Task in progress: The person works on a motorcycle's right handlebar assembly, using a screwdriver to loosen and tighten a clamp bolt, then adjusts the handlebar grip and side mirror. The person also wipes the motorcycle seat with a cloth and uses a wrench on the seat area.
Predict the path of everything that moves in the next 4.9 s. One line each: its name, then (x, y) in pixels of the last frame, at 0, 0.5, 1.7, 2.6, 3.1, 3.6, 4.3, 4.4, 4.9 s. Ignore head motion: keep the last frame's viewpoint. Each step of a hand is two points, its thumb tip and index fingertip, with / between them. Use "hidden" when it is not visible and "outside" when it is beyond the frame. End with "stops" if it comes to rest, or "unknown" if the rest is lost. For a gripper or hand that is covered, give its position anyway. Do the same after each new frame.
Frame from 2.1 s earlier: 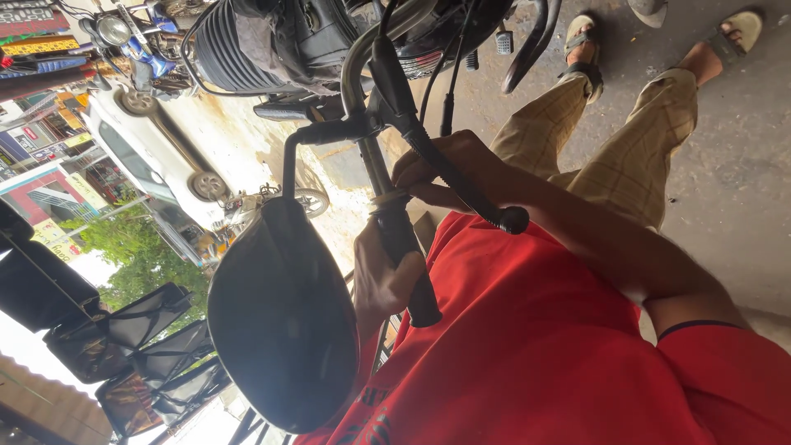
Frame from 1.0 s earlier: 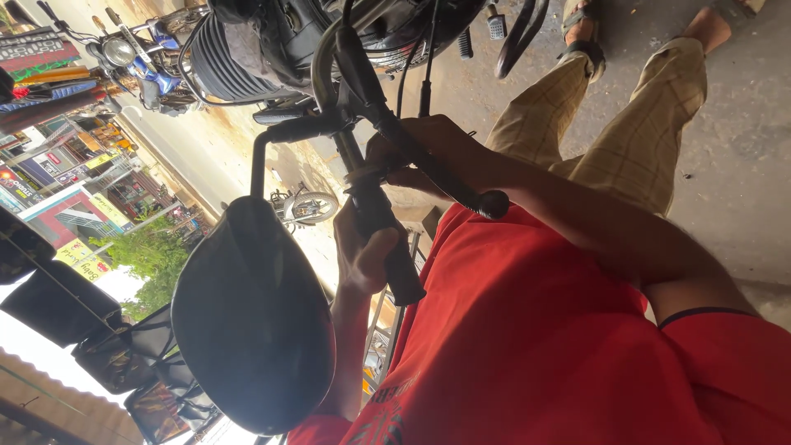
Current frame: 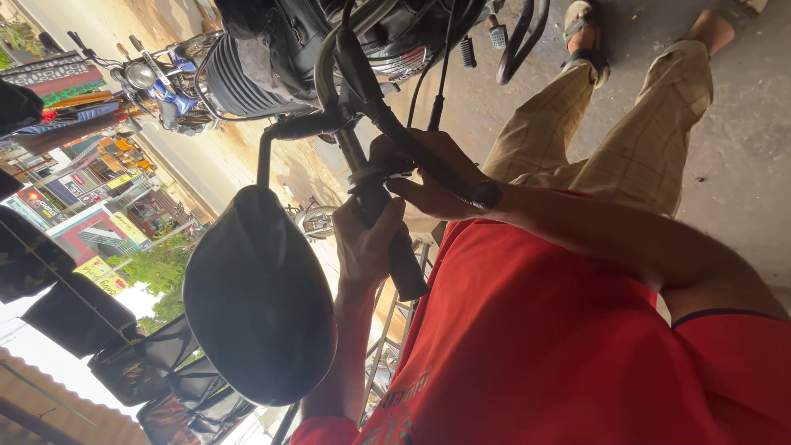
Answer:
black rubber throttle grip: (391, 237) (401, 238) (476, 184) (495, 156) (526, 143) (502, 143) (504, 151) (502, 150) (468, 152)
left hand: (398, 206)/(400, 209) (393, 208)/(404, 202) (380, 100)/(475, 103) (441, 96)/(494, 67) (446, 98)/(498, 77) (450, 96)/(503, 75) (446, 95)/(493, 74) (436, 83)/(487, 77) (429, 75)/(471, 78)
right hand: (384, 186)/(373, 158) (393, 181)/(381, 153) (481, 222)/(485, 178) (495, 177)/(512, 139) (503, 184)/(533, 147) (479, 187)/(505, 150) (499, 181)/(517, 169) (502, 177)/(512, 167) (466, 194)/(483, 144)

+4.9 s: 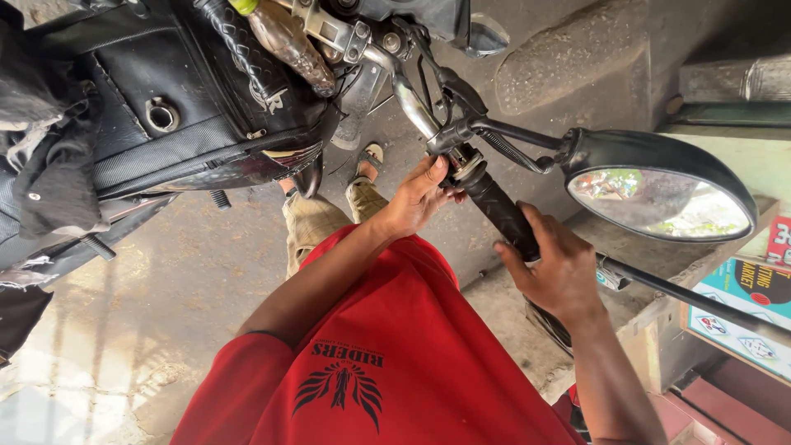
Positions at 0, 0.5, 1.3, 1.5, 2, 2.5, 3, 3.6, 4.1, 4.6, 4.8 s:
black rubber throttle grip: (501, 211) (494, 216) (485, 222) (485, 220) (489, 223) (493, 223) (492, 214) (496, 214) (488, 210) (524, 223) (524, 223)
left hand: (436, 158)/(460, 162) (452, 171)/(466, 174) (431, 160)/(453, 156) (434, 160)/(458, 156) (446, 172)/(463, 159) (474, 203)/(466, 157) (481, 196)/(466, 159) (487, 193)/(474, 166) (491, 182)/(475, 165) (533, 189)/(522, 158) (533, 185)/(503, 154)
right hand: (499, 244)/(523, 203) (513, 240)/(494, 231) (501, 243)/(478, 227) (485, 255)/(483, 215) (496, 252)/(477, 234) (485, 254)/(493, 215) (488, 237)/(500, 199) (492, 239)/(494, 218) (483, 233)/(510, 196) (412, 283)/(422, 271) (297, 126)/(319, 64)

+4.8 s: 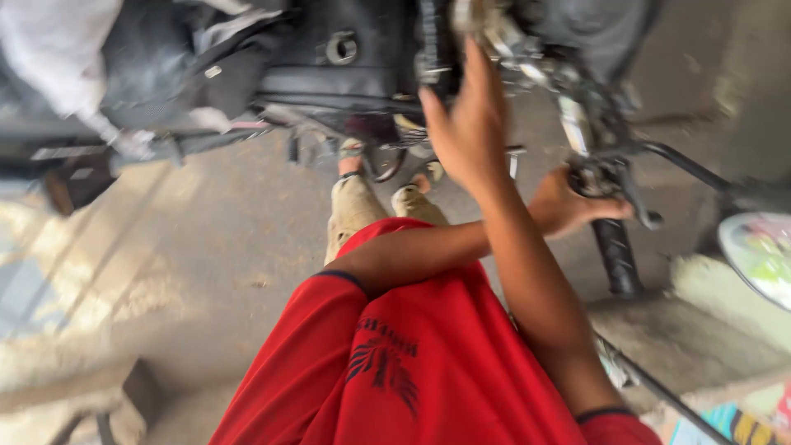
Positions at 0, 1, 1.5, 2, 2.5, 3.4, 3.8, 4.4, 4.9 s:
oil bottle with green cap and red nozzle: (470, 25) (588, 329) (677, 348) outside outside outside outside outside outside
left hand: (624, 213)/(592, 179) (590, 198)/(573, 190) (625, 203)/(602, 195) (636, 213)/(624, 195) (617, 212)/(597, 196) (610, 210)/(592, 197) (610, 209)/(592, 195) stops
right hand: (427, 97)/(472, 44) (556, 357)/(588, 312) (742, 345)/(715, 323) outside outside outside outside outside outside

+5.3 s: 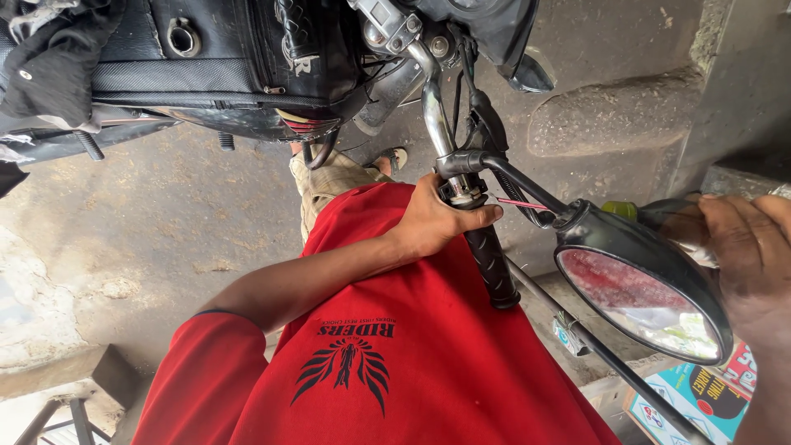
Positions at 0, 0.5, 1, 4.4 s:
left hand: (496, 214)/(478, 204) (500, 215)/(479, 198) (498, 211)/(478, 201) (488, 211)/(477, 172)
right hand: (667, 237)/(713, 205) (668, 235)/(713, 209) (680, 233)/(710, 202) (720, 230)/(733, 194)

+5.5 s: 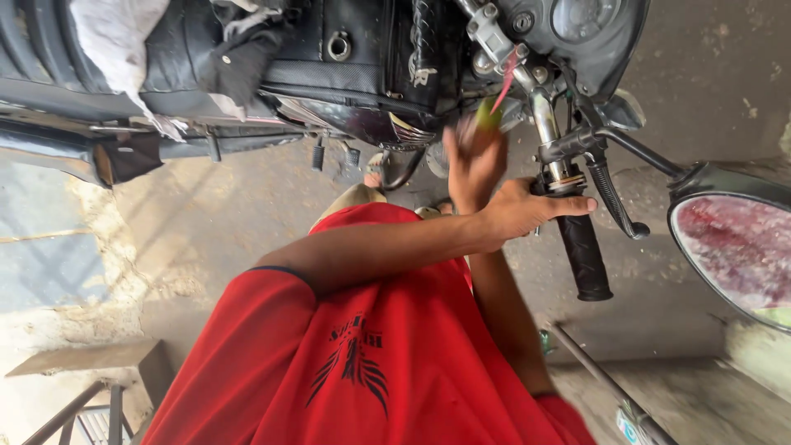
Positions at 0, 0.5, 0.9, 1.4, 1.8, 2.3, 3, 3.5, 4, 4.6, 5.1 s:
black rubber throttle grip: (580, 245) (580, 245) (580, 245) (576, 246) (563, 244) (567, 251) (555, 247) (567, 243) (558, 231) (546, 232) (549, 231)
oil bottle with green cap and red nozzle: (476, 142) (443, 15) (494, 5) stops
left hand: (591, 209)/(564, 206) (587, 205)/(559, 216) (576, 202)/(558, 175) (506, 140)/(549, 168) (502, 138)/(554, 171) (503, 145)/(548, 177) (515, 145)/(544, 175) (513, 139)/(543, 174) (501, 128)/(534, 163) stops
right hand: (449, 134)/(484, 113) (441, 58)/(473, 39) (443, 184)/(460, 159) (578, 279)/(546, 254) (538, 278)/(552, 246) (551, 266)/(528, 249) (527, 260)/(534, 245) (534, 252)/(522, 235) (531, 251)/(521, 246) (524, 259)/(550, 239) (520, 256)/(549, 221)

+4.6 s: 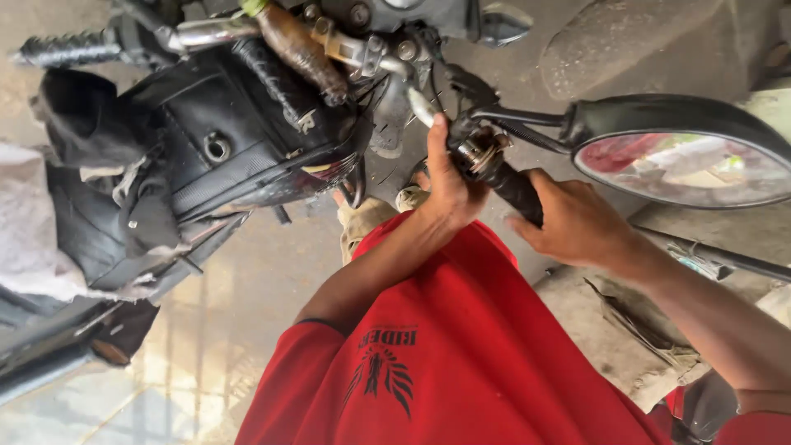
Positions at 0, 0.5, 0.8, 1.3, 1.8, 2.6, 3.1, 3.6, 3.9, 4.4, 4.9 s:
black rubber throttle grip: (518, 195) (516, 194) (518, 191) (519, 197) (522, 192) (517, 193) (504, 202) (540, 210) stops
oil bottle with green cap and red nozzle: (300, 52) (300, 52) (300, 52) (300, 52) (300, 52) (300, 52) (300, 52) (300, 52) (278, 38) (276, 49) (660, 322)
left hand: (437, 118)/(485, 129) (433, 118)/(481, 130) (436, 115)/(486, 127) (437, 117)/(486, 132) (439, 116)/(486, 134) (432, 110)/(480, 124) (427, 104)/(480, 114) (535, 181)/(518, 175) (525, 170)/(510, 175) (514, 161)/(499, 168) (537, 162)/(508, 180)
right hand: (515, 226)/(534, 195) (507, 227)/(523, 179) (512, 230)/(518, 196) (516, 230)/(529, 188) (507, 225)/(514, 185) (516, 217)/(522, 174) (503, 228)/(522, 194) (425, 277)/(433, 264) (274, 70)/outside (288, 69)/(309, 26) (724, 310)/(675, 268)

